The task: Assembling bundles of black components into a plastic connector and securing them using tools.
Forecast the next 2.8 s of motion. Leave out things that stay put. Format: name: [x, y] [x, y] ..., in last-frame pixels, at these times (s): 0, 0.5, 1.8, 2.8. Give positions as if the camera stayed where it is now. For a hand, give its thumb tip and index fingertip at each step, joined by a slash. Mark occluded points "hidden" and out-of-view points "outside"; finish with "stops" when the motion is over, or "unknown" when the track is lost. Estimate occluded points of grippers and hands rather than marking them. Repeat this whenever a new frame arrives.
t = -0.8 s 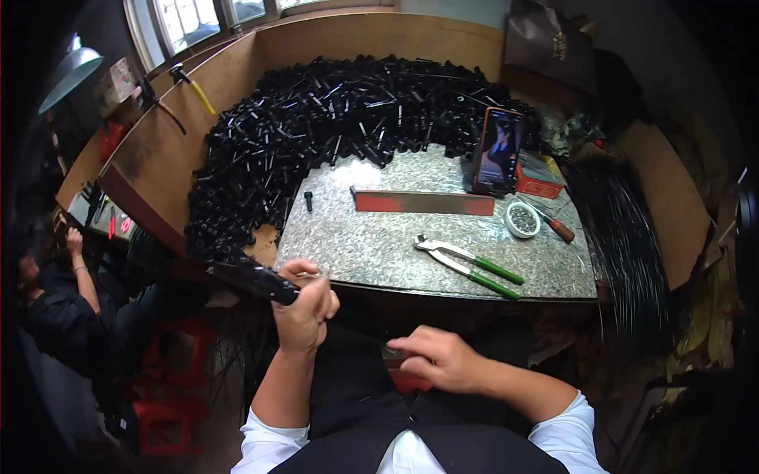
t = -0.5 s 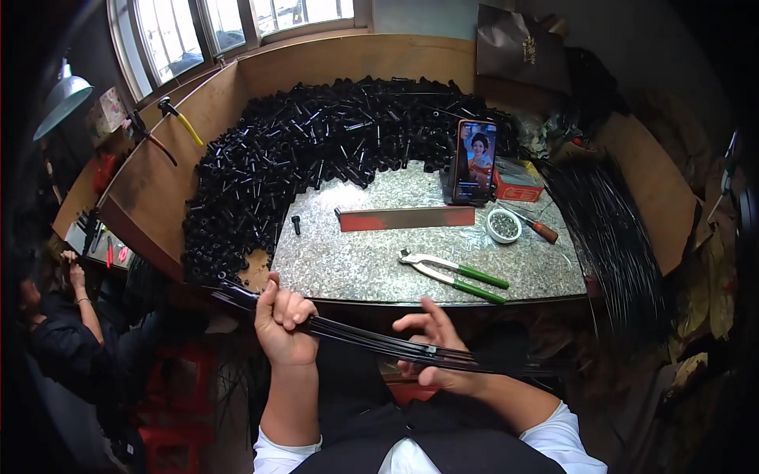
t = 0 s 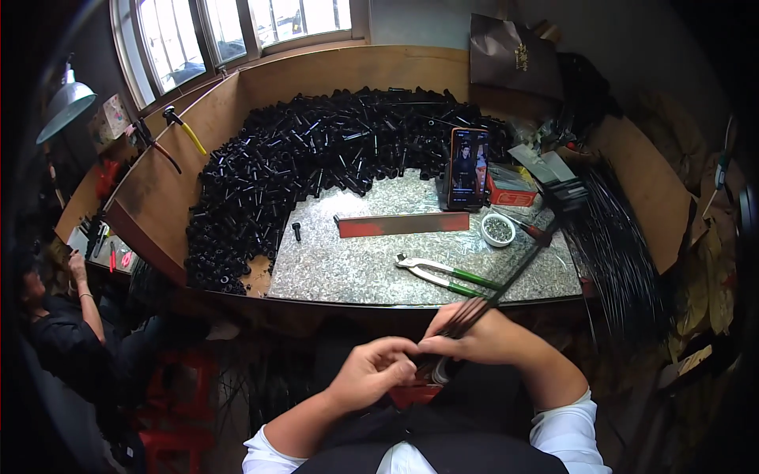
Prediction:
bundle of thin black metal ribs: [496, 296] [399, 327] [400, 309] [406, 305]
left hand: [411, 364]/[418, 350] [366, 248]/[363, 218] [389, 242]/[390, 243] [241, 240]/[239, 241]
right hand: [427, 348]/[434, 343] [383, 376]/[404, 368] [394, 282]/[394, 285] [412, 257]/[417, 250]

